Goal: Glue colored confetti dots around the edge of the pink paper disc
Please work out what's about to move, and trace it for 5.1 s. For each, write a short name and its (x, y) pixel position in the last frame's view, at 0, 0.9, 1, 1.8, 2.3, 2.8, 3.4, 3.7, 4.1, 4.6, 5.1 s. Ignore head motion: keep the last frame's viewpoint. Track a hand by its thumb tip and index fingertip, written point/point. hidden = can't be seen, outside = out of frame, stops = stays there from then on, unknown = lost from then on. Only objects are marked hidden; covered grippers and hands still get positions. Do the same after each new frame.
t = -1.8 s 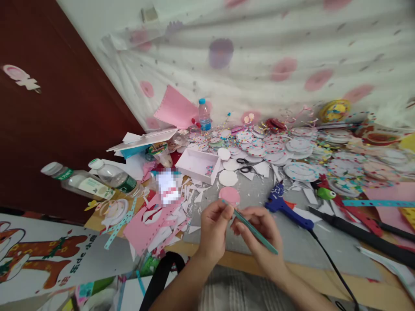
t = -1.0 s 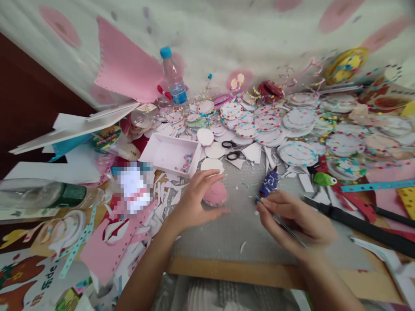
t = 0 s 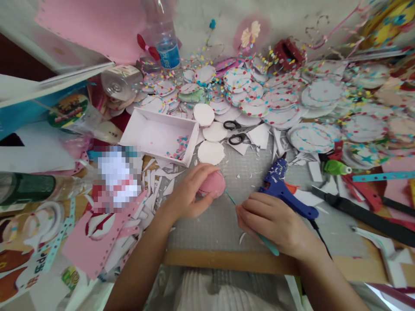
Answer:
teal tweezers: (252, 223) (243, 221) (244, 220) (244, 216) (242, 215) (247, 214) (270, 214) (313, 253) (309, 295) (318, 303) (310, 294)
left hand: (215, 193)/(224, 170) (217, 196)/(227, 174) (217, 196)/(227, 174) (217, 196)/(226, 174) (215, 197)/(226, 175) (215, 198)/(226, 175) (217, 205)/(229, 178) (217, 197)/(223, 189) (239, 254)/(245, 253) (236, 255)/(244, 264) (236, 252)/(243, 259)
right hand: (240, 215)/(245, 228) (236, 211)/(243, 228) (235, 212)/(240, 225) (235, 208)/(233, 218) (234, 207)/(232, 218) (236, 206)/(235, 215) (248, 203)/(254, 212) (277, 227)/(289, 244) (272, 269)/(285, 287) (284, 276)/(298, 299) (276, 271)/(291, 292)

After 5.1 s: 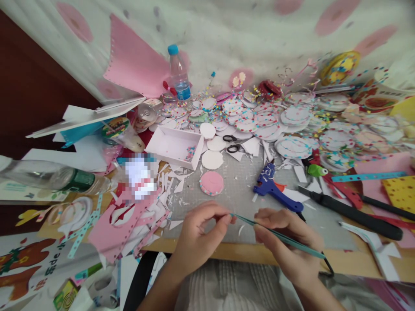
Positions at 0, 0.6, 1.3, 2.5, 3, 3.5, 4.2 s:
teal tweezers: (276, 234) (275, 234) (241, 241) (220, 222) stops
blue hot glue gun: (271, 187) (271, 187) (271, 187) (296, 196) (266, 194) stops
tiny blue confetti dot: (232, 215) (230, 214) (227, 205) hidden (225, 196) stops
left hand: (229, 216)/(234, 221) (228, 215)/(234, 219) (234, 214)/(235, 220) (225, 200)/(224, 208) (224, 204)/(224, 212) stops
right hand: (256, 225)/(264, 234) (256, 226)/(262, 234) (237, 233)/(230, 236) (277, 200)/(289, 204) (260, 201)/(269, 210) stops

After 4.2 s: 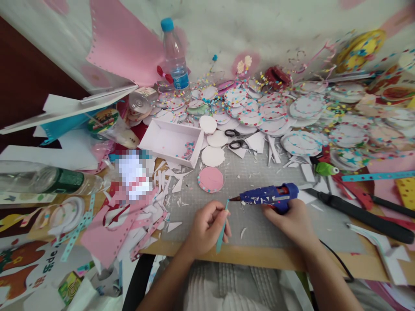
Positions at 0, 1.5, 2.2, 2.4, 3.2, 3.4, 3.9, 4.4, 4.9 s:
teal tweezers: (222, 226) (222, 227) (225, 232) (233, 231) (247, 213) (243, 211) (242, 215) (240, 213) (240, 213)
blue hot glue gun: (270, 196) (269, 197) (287, 178) stops
left hand: (227, 210)/(227, 217) (227, 210)/(228, 218) (229, 206)/(222, 216) (231, 203)/(225, 214) (216, 220)/(221, 202) (222, 219)/(222, 197) (221, 222)/(221, 205) stops
right hand: (265, 206)/(275, 214) (265, 206)/(275, 215) (280, 209)/(282, 197) (244, 230)/(236, 228) (238, 204)/(245, 209) (235, 205)/(241, 209) (234, 208)/(241, 212) stops

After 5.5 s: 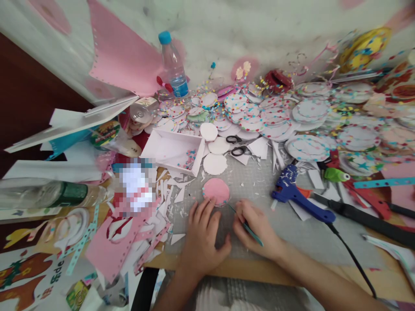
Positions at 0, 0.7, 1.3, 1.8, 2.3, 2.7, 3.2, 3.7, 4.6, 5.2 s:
teal tweezers: (245, 225) (292, 218) (191, 156) (189, 154) (190, 148) (203, 148) (202, 153) (225, 172) (301, 255) (304, 253)
tiny pale confetti dot: hidden hidden hidden hidden hidden hidden hidden (185, 193) (246, 234) (253, 222)
left hand: (224, 232)/(224, 216) (189, 189)/(183, 174) (192, 179)/(193, 179) (192, 179)/(192, 179) (192, 178)/(192, 178) (181, 169)/(181, 165) (176, 168)/(180, 169) (180, 195)/(186, 195) (243, 236)/(252, 245) (241, 235)/(253, 244)
right hand: (238, 219)/(244, 226) (267, 206)/(272, 200) (189, 158)/(188, 155) (187, 158)/(186, 154) (183, 153)/(193, 142) (189, 152)/(213, 141) (190, 155)/(208, 147) (214, 173)/(231, 170) (287, 249)/(317, 257) (292, 247)/(337, 273)

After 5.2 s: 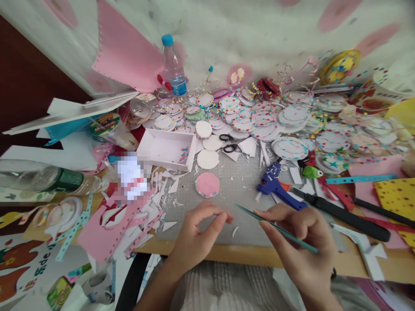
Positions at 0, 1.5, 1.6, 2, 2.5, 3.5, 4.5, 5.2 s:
teal tweezers: (275, 227) (211, 240) (212, 237) (219, 231) (215, 236) stops
blue hot glue gun: (276, 186) (276, 186) (276, 186) (279, 190) (286, 190) (256, 199) stops
tiny pale confetti dot: (237, 205) (210, 204) (212, 203) (223, 202) (220, 205) stops
left hand: (226, 215)/(235, 222) (213, 213)/(213, 236) (215, 212)/(213, 233) (223, 212)/(219, 229) (219, 213)/(216, 234) stops
right hand: (266, 223)/(298, 240) (262, 197)/(258, 184) (275, 196)/(285, 182) (283, 199)/(286, 188) (277, 201)/(287, 210) (255, 212)/(266, 217) stops

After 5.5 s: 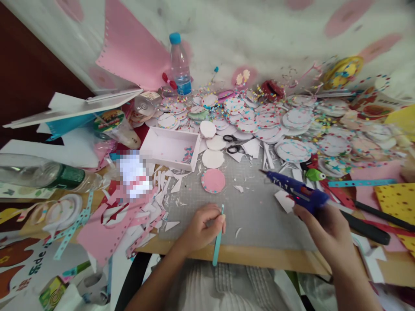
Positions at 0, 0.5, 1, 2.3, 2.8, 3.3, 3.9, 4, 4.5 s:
teal tweezers: (219, 236) (231, 238) (246, 229) (239, 206) (238, 206) (238, 207) (251, 209) (251, 206) (276, 209)
blue hot glue gun: (300, 192) (282, 189) stops
pink paper disc: (213, 181) (213, 181) (213, 181) (213, 181) (213, 181) (213, 181) (216, 182) (218, 185) (221, 190)
left hand: (225, 214)/(220, 235) (226, 208)/(230, 229) (222, 208)/(225, 223) (219, 220)/(222, 199) (219, 219)/(222, 198) (218, 219)/(222, 198) (218, 221)/(222, 204) (217, 221)/(223, 208) (188, 177)/(180, 161)
right hand: (294, 206)/(295, 200) (248, 233)/(250, 224) (240, 218)/(248, 236) (233, 203)/(238, 207) (233, 204)/(237, 207) (231, 205)/(235, 208) (245, 201)/(251, 210) (246, 200)/(250, 206) (267, 202)/(274, 200)

